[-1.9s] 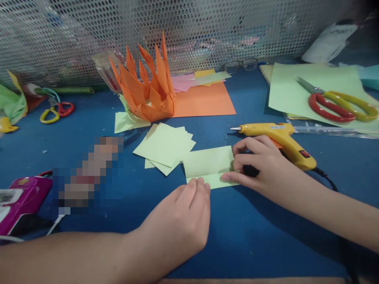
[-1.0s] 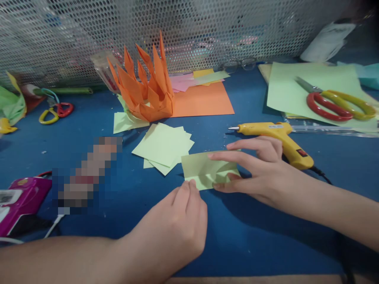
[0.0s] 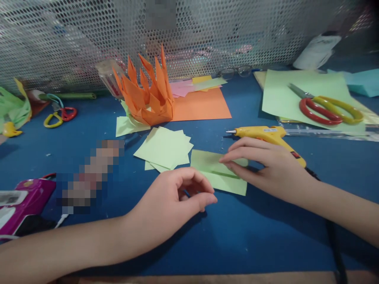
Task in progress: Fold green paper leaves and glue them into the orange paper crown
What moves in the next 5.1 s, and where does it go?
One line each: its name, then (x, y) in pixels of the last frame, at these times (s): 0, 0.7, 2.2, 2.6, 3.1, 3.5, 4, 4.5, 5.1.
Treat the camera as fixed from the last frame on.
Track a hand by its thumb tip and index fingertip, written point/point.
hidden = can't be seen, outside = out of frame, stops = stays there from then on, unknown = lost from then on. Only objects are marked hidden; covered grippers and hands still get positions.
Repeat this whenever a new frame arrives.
light green folded paper: (219, 172) (208, 178) (223, 192) (222, 177) (218, 174) (218, 172) (220, 174) (218, 177) (217, 177)
left hand: (217, 197)/(212, 201) (211, 176)/(201, 204) (222, 215)/(218, 201) (204, 191)/(225, 182) (202, 183)/(217, 165) (201, 191)/(224, 181) (228, 243)/(225, 190) (228, 235)/(219, 195) (222, 217)/(213, 193)
right hand: (229, 160)/(223, 165) (236, 175)/(209, 175) (235, 202)/(224, 202) (239, 191)/(228, 191) (229, 178)/(221, 183) (225, 178)/(215, 177) (224, 179)/(216, 177) (227, 176)/(222, 180) (226, 176)/(220, 179)

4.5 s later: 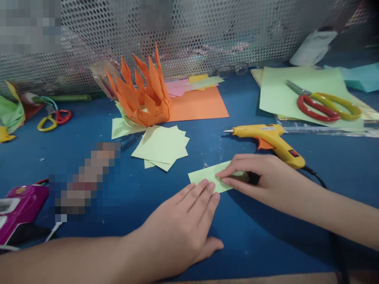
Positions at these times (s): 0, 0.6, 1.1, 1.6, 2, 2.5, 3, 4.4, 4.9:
light green folded paper: (216, 178) (215, 179) (215, 179) (219, 179) (225, 184) (217, 208) (208, 182) hidden (233, 266)
left hand: (227, 240)/(217, 197) (220, 221)/(211, 195) (222, 220)/(207, 200) (212, 206)/(200, 205) (198, 188)/(205, 184) (207, 211)/(212, 199) (224, 221)/(209, 198) unknown
right hand: (225, 178)/(220, 182) (224, 178)/(218, 180) (233, 189)/(217, 195) (253, 171)/(257, 181) (240, 211)/(215, 178) (239, 207)/(228, 212) (217, 201)/(201, 162) (202, 178)/(191, 155) (212, 164)/(198, 146)

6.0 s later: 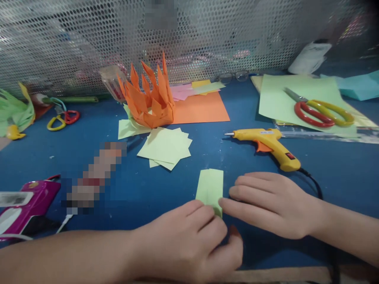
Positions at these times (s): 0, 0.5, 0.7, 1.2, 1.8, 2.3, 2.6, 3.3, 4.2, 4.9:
light green folded paper: (210, 193) (215, 188) (214, 186) (214, 179) stops
left hand: (226, 242)/(231, 232) (221, 220)/(210, 188) (220, 221)/(208, 188) (206, 188)/(199, 195) (209, 195)/(209, 191) (215, 204)/(209, 196) (214, 208)/(209, 198) (211, 208)/(206, 202) (203, 205)/(216, 191) (203, 213)/(204, 201)
right hand: (239, 208)/(223, 207) (232, 185)/(229, 193) (231, 183)/(228, 194) (225, 181)/(214, 165) (223, 180)/(217, 179) (222, 179)/(212, 183) (223, 179)/(211, 183) (224, 180)/(212, 183) (220, 184)/(209, 183) (230, 181)/(209, 161)

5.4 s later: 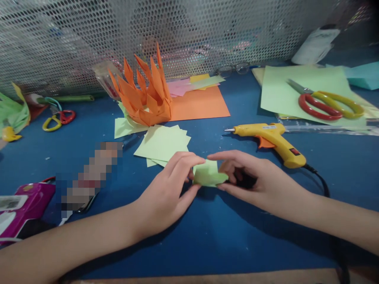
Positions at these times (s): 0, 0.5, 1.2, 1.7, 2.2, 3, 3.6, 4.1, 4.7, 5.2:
light green folded paper: (209, 175) (208, 180) (207, 177) (207, 177) (207, 177) (207, 177) (211, 172) (217, 189) (211, 190) (209, 181)
left hand: (193, 182)/(204, 166) (209, 200)/(199, 203) (207, 189)/(201, 192) (204, 199)/(206, 195) (200, 208)/(203, 201) (202, 215)/(204, 203) (201, 196)/(213, 184) (209, 205)/(209, 174) (199, 191)/(209, 182) (209, 196)/(203, 196)
right hand: (222, 182)/(209, 165) (224, 192)/(226, 196) (216, 184)/(230, 193) (215, 182)/(230, 190) (214, 182)/(230, 190) (218, 184)/(211, 164) (235, 180)/(210, 164) (227, 182)/(222, 189) (224, 199)/(217, 202) (218, 191)/(224, 195)

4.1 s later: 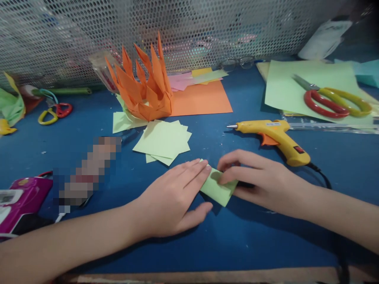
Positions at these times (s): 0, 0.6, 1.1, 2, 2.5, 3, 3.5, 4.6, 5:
light green folded paper: (218, 186) (212, 187) (211, 178) (209, 179) (209, 180) (211, 174) (213, 169) stops
left hand: (210, 202)/(210, 171) (200, 188)/(210, 179) (211, 194)/(203, 193) (196, 196)/(205, 195) (192, 204)/(198, 208) (204, 200)/(209, 179) (205, 200)/(205, 185) (205, 193)/(210, 178) (207, 196)/(210, 186)
right hand: (229, 180)/(224, 186) (225, 196)/(218, 199) (220, 188)/(225, 193) (214, 182)/(233, 183) (217, 182)/(211, 175) (226, 177)/(223, 185) (224, 175)/(228, 177) (219, 183)/(213, 187) (234, 165)/(230, 171)

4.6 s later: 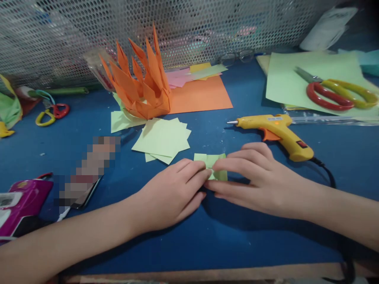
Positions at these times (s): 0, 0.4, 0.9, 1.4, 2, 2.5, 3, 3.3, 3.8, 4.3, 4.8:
light green folded paper: (211, 168) (212, 166) (213, 170) (213, 173) (215, 175) (210, 171) (214, 176) (211, 178) (211, 177) (211, 179) (212, 175)
left hand: (205, 192)/(211, 176) (208, 195)/(210, 184) (208, 203)/(215, 185) (210, 203)/(215, 185) (208, 204)/(215, 185) (205, 200)/(213, 181) (211, 205)/(213, 204) (206, 186)/(199, 187) (206, 181)/(210, 161) (201, 180)/(201, 173) (198, 175)/(208, 167)
right hand: (219, 181)/(214, 185) (235, 163)/(230, 169) (232, 163)/(230, 170) (238, 169)/(225, 173) (235, 181)/(229, 180) (225, 175)/(220, 172) (233, 180)/(227, 184) (223, 180)/(220, 180) (221, 180)/(221, 180) (221, 180)/(220, 180) (227, 180)/(216, 179)

